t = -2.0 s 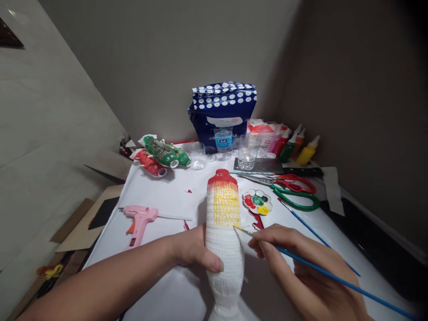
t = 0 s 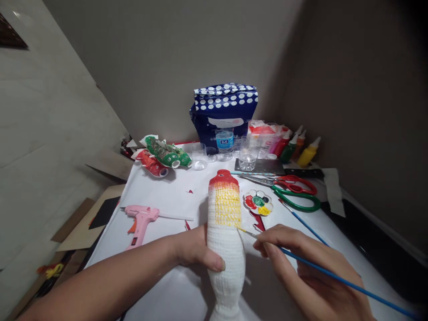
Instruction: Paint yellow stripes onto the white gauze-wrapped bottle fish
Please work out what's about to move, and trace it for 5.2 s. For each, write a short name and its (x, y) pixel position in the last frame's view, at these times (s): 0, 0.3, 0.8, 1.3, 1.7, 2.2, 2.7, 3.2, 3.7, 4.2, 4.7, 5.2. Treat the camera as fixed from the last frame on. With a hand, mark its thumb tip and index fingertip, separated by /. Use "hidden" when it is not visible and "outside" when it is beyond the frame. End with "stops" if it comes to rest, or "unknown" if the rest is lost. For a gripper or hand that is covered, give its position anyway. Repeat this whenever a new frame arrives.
long blue paintbrush with yellow tip: (317, 267) (335, 212) (305, 212) (315, 212) (318, 262) (315, 266) (315, 265) (318, 263) (316, 266) (316, 265) (320, 263) (338, 211)
left hand: (222, 274)/(244, 254) (221, 274)/(241, 254) (222, 275)/(243, 253) (223, 273)/(243, 251) (226, 273)/(249, 255) (227, 271)/(251, 250) (227, 270)/(250, 252) (227, 270)/(250, 249) (226, 270)/(250, 250) (227, 269)/(251, 251) (227, 270)/(249, 249) (224, 263)/(245, 244)
right hand: (269, 245)/(261, 250) (289, 205)/(287, 210) (272, 209)/(271, 213) (276, 206)/(274, 211) (270, 242)/(262, 247) (263, 242)/(257, 242) (263, 241)/(257, 241) (267, 240)/(261, 243) (265, 245)/(258, 244) (264, 243)/(257, 243) (265, 240)/(260, 241) (288, 201)/(287, 205)

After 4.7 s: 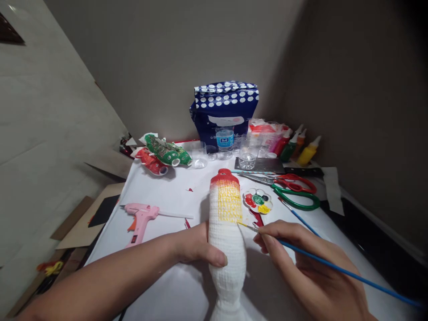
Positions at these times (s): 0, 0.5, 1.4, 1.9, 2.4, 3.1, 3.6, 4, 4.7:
long blue paintbrush with yellow tip: (320, 260) (338, 209) (302, 210) (316, 211) (327, 262) (318, 262) (316, 265) (319, 263) (316, 265)
left hand: (227, 267)/(249, 246) (224, 261)/(245, 242) (215, 262)/(240, 243) (225, 258)/(245, 238) (229, 259)/(250, 238) (230, 261)/(250, 238) stops
right hand: (265, 238)/(260, 239) (287, 199)/(287, 204) (271, 207)/(269, 211) (278, 203)/(276, 207) (274, 238)/(268, 238) (265, 237)/(259, 238) (263, 240)/(258, 239) (267, 239)/(262, 243) (264, 243)/(259, 244)

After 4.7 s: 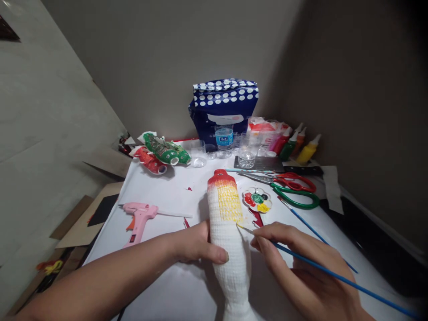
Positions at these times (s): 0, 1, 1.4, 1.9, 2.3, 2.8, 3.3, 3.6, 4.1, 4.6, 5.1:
long blue paintbrush with yellow tip: (315, 265) (318, 264) (337, 208) (304, 204) (300, 204) (316, 206) (319, 259) (317, 262) stops
right hand: (263, 242)/(258, 244) (263, 237)/(259, 241) (285, 199)/(284, 202) (271, 203)/(270, 208) (271, 203)/(270, 208) (276, 200)/(274, 201) (265, 234)/(259, 235) (262, 234)/(258, 237) (260, 236)/(255, 238) (267, 234)/(261, 239) (265, 237)/(258, 241)

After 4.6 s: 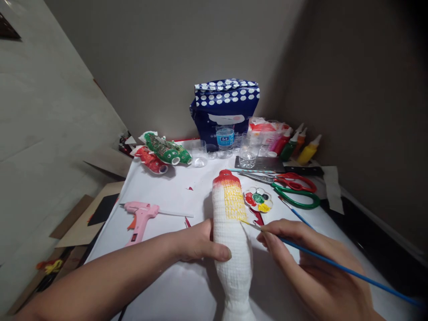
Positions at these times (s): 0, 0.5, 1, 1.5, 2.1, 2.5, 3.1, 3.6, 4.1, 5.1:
long blue paintbrush with yellow tip: (322, 259) (319, 260) (317, 261) (320, 261) (321, 259) (316, 201) (300, 207) (337, 226) (305, 272) (307, 270)
right hand: (269, 233)/(264, 238) (267, 235)/(261, 239) (264, 235)/(259, 236) (268, 236)/(262, 240) (266, 234)/(262, 236) (277, 198)/(278, 204) (270, 206)/(269, 209) (285, 212)/(282, 216) (259, 244)/(252, 246) (259, 243)/(253, 247)

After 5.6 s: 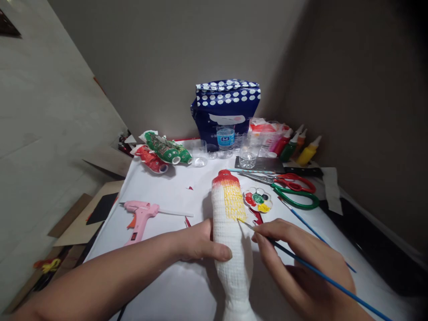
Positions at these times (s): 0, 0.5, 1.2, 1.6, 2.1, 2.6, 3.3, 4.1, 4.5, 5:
long blue paintbrush with yellow tip: (308, 265) (307, 268) (307, 267) (309, 264) (346, 224) (304, 206) (303, 210) (314, 267) (312, 266) (308, 266)
left hand: (232, 258)/(251, 237) (234, 258)/(251, 241) (233, 259)/(251, 241) (234, 258)/(252, 237) (232, 258)/(250, 235) (227, 247)/(246, 233) (233, 252)/(248, 234) (236, 249)/(254, 234) stops
right hand: (262, 239)/(256, 238) (259, 243)/(253, 245) (259, 241)/(254, 240) (263, 241)/(258, 242) (284, 208)/(283, 207) (271, 204)/(270, 208) (272, 206)/(270, 209) (259, 238)/(253, 237) stops

